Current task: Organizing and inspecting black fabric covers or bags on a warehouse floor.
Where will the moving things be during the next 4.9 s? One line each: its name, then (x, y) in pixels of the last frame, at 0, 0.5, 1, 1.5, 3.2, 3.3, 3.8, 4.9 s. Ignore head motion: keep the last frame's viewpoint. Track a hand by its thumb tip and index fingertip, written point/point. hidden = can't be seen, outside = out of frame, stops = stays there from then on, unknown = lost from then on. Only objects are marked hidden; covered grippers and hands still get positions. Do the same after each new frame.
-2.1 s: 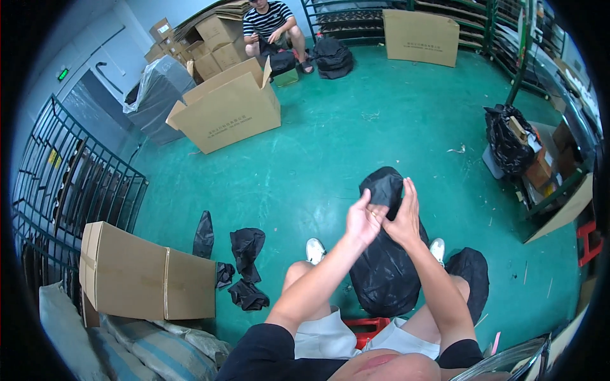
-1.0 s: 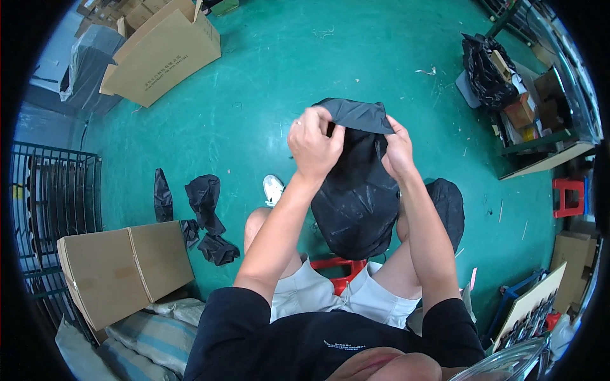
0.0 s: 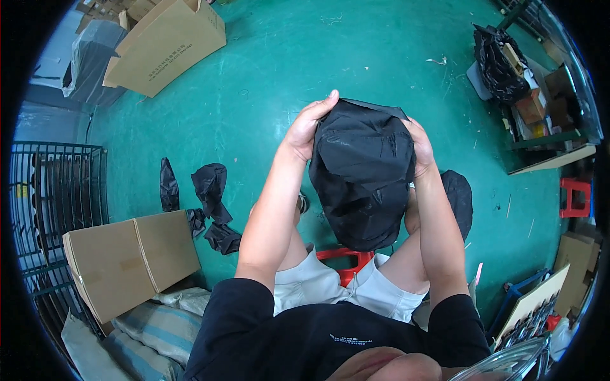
black fabric cover: (365, 141) (367, 136) (363, 146) (375, 143) (375, 106) (376, 107) (378, 105) (360, 120)
left hand: (332, 92)/(349, 105) (342, 103)/(348, 107) (319, 98)/(335, 110) (330, 126)/(340, 135) (303, 95)/(325, 82) (297, 89)/(323, 79) (314, 99)/(332, 81) (319, 104)/(329, 94)
right hand: (400, 120)/(384, 113) (403, 110)/(391, 103) (410, 125)/(393, 131) (428, 111)/(414, 111) (467, 109)/(420, 92) (467, 109)/(421, 93) (473, 111)/(431, 94) (409, 106)/(393, 110)

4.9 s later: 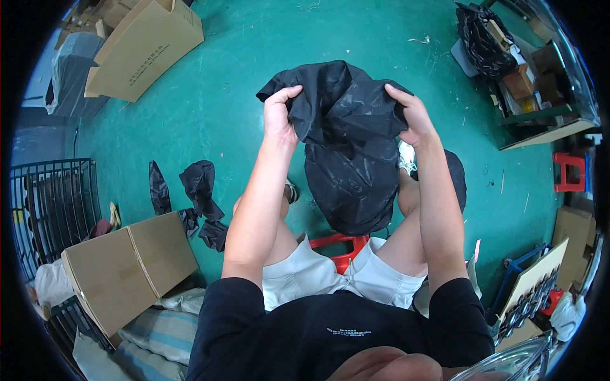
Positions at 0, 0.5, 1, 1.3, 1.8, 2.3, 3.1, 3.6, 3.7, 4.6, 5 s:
black fabric cover: (341, 102) (350, 88) (359, 84) (345, 69) (356, 104) (348, 147) (355, 146) (350, 144) (349, 147) (353, 150) (350, 156)
left hand: (297, 89)/(307, 78) (311, 86)/(305, 69) (305, 72)/(309, 73) (299, 35)/(303, 39) (323, 109)/(324, 112) (321, 181)/(323, 184) (339, 179)/(339, 188) (336, 182)/(335, 192) (332, 185)/(332, 193) (358, 203)/(344, 157) (359, 211)/(345, 160)
right hand: (391, 83)/(376, 89) (409, 76)/(397, 71) (402, 70)/(398, 68) (388, 40)/(385, 39) (398, 101)/(397, 101) (386, 171)/(388, 176) (391, 166)/(390, 170) (391, 165)/(393, 170) (388, 169)/(389, 174) (392, 175)/(393, 179) (366, 129)/(372, 112)

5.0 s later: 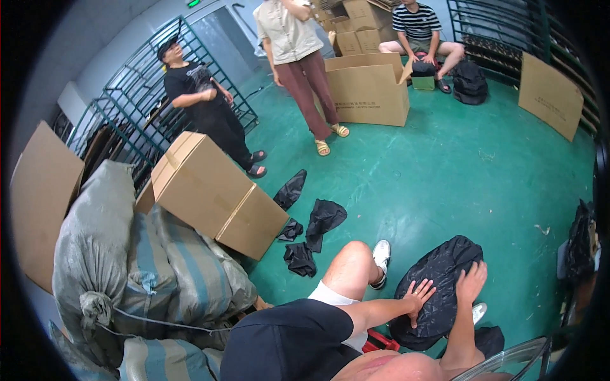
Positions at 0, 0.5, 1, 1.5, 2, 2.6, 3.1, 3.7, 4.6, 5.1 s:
left hand: (412, 327)/(435, 286) (409, 328)/(431, 287) (409, 326)/(430, 286) (408, 326)/(431, 289) (422, 318)/(432, 290) (414, 324)/(431, 290) (415, 325)/(432, 290) unknown
right hand: (465, 273)/(476, 263) (444, 270)/(457, 255) (444, 292)/(460, 281) (440, 302)/(456, 290) (441, 302)/(457, 290) unknown

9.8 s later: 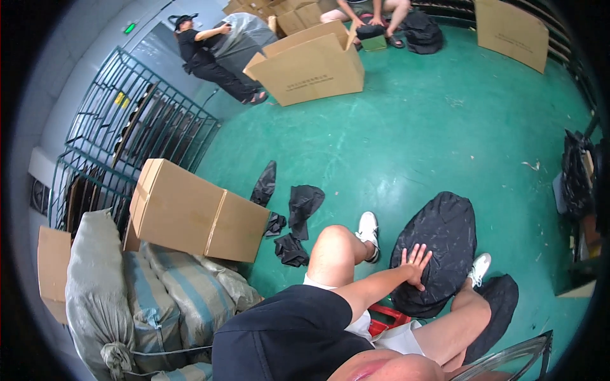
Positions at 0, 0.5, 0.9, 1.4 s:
right hand: (487, 323)/(483, 312) (480, 334)/(476, 322) (475, 334)/(471, 321) (484, 338)/(473, 323)

